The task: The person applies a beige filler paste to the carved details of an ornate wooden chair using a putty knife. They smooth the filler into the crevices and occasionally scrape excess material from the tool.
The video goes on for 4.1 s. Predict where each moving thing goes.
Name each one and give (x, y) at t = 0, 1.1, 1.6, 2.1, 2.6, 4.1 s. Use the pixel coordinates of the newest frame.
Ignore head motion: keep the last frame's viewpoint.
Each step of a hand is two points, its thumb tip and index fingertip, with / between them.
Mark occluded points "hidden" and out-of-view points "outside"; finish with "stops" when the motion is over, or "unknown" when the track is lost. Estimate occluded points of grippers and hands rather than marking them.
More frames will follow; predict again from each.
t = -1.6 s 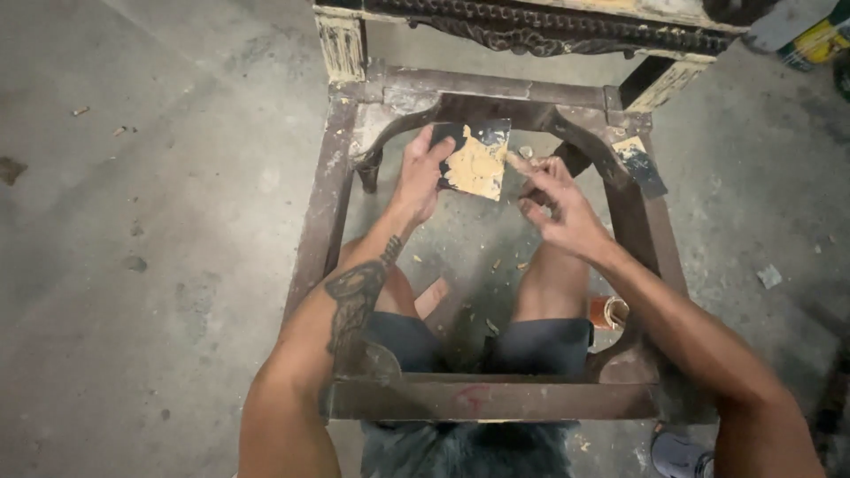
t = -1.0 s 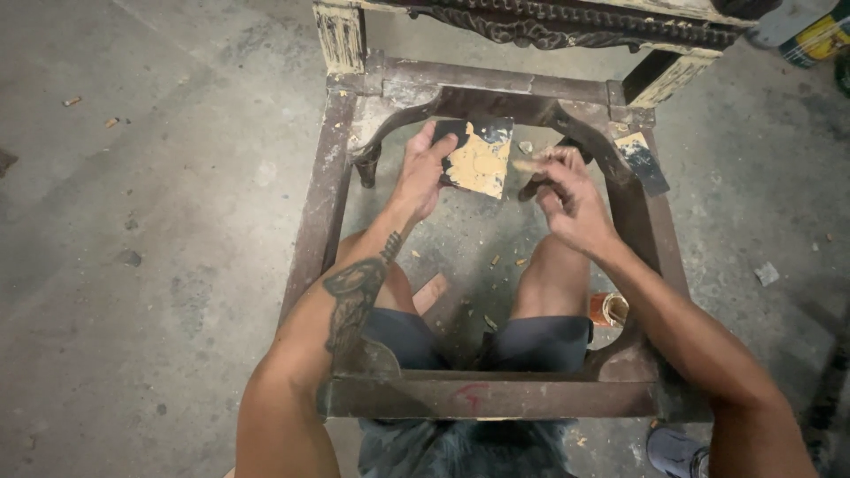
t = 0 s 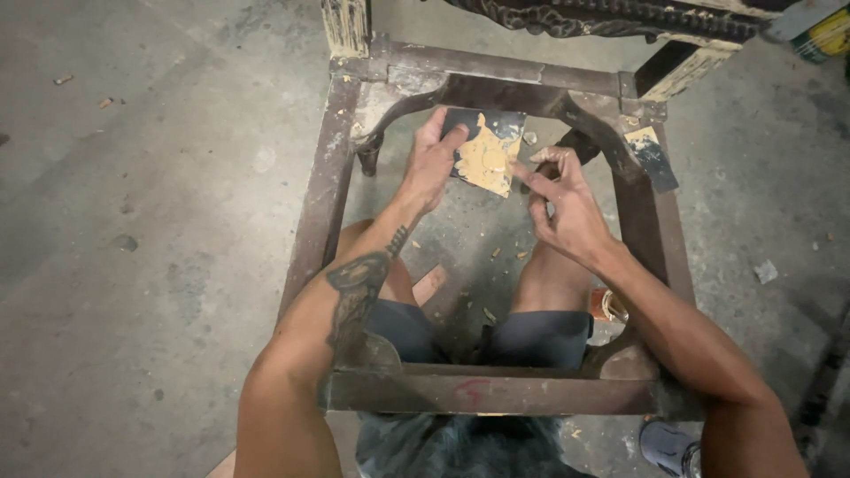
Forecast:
left hand: (456, 133)/(452, 111) (470, 135)/(442, 118) (474, 140)/(447, 120) stops
right hand: (536, 196)/(509, 169) outside outside outside outside outside

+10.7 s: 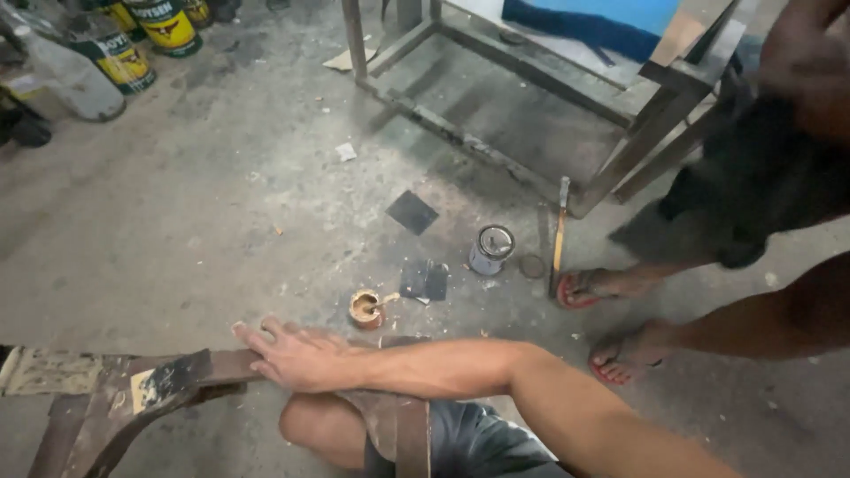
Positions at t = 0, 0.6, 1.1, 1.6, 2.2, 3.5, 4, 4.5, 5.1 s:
dark rectangular putty knife with a large smear of beige filler: hidden hidden (268, 470) outside outside outside outside outside outside
right hand: (251, 368)/(238, 330) (262, 357)/(247, 324) (259, 362)/(243, 328) (253, 370)/(235, 333) (250, 375)/(238, 341) outside outside outside outside

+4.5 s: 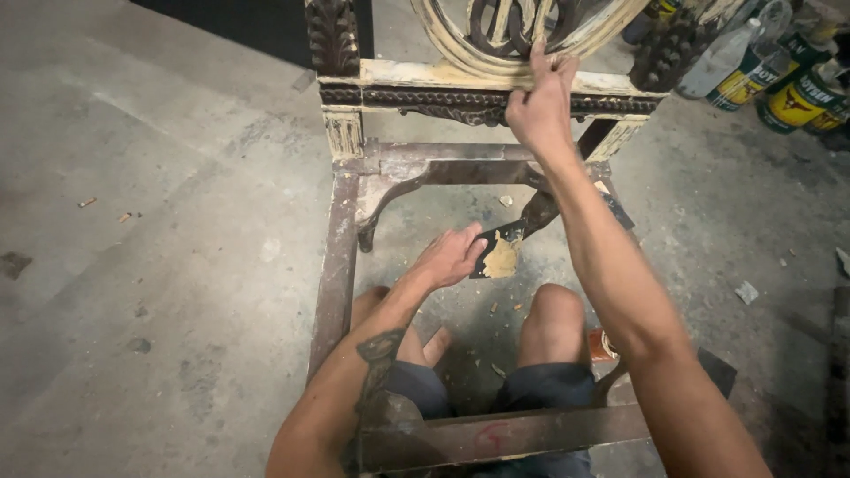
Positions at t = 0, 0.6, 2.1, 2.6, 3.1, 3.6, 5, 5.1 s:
dark rectangular putty knife with a large smear of beige filler: (498, 252) (494, 259) (491, 258) (493, 261) (494, 260) (493, 258) (472, 194) (474, 196)
left hand: (483, 242)/(471, 248) (482, 244)/(476, 246) (481, 243)/(470, 247) (482, 245)/(471, 249) (482, 245)/(475, 246) (480, 240)/(476, 245) (441, 193)/(448, 194) (443, 193)/(450, 196)
right hand: (517, 104)/(543, 38) (562, 105)/(532, 44) (563, 72)/(545, 45) (560, 72)/(537, 49) (567, 57)/(538, 33) (560, 73)/(543, 35) (547, 93)/(529, 32) (552, 91)/(529, 28)

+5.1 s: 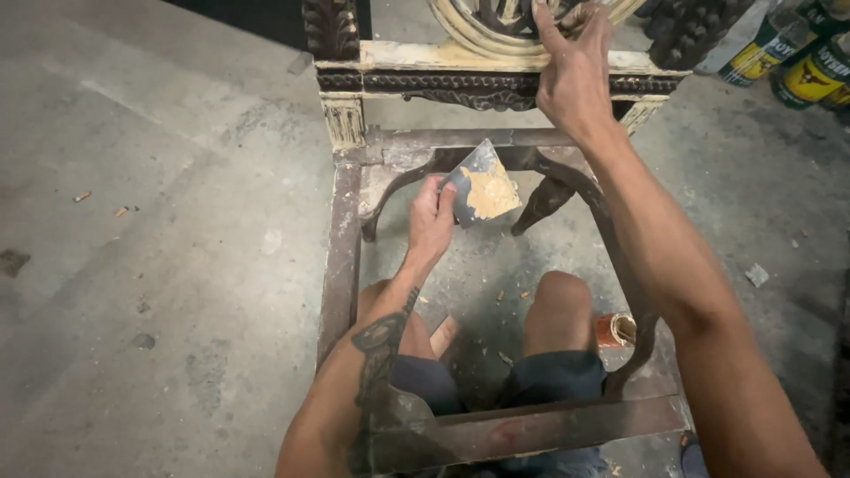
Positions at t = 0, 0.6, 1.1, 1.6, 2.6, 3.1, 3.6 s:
dark rectangular putty knife with a large smear of beige filler: (482, 186) (486, 192) (490, 195) (489, 198) (493, 202) stops
left hand: (449, 184)/(457, 186) (456, 187)/(463, 192) (460, 190)/(466, 195) (460, 191)/(463, 195) (467, 194)/(468, 202) stops
right hand: (565, 72)/(542, 3) (561, 64)/(541, 13) (574, 63)/(548, 2) (583, 46)/outside (574, 49)/(550, 4) (573, 52)/(549, 4) (566, 62)/(545, 16)

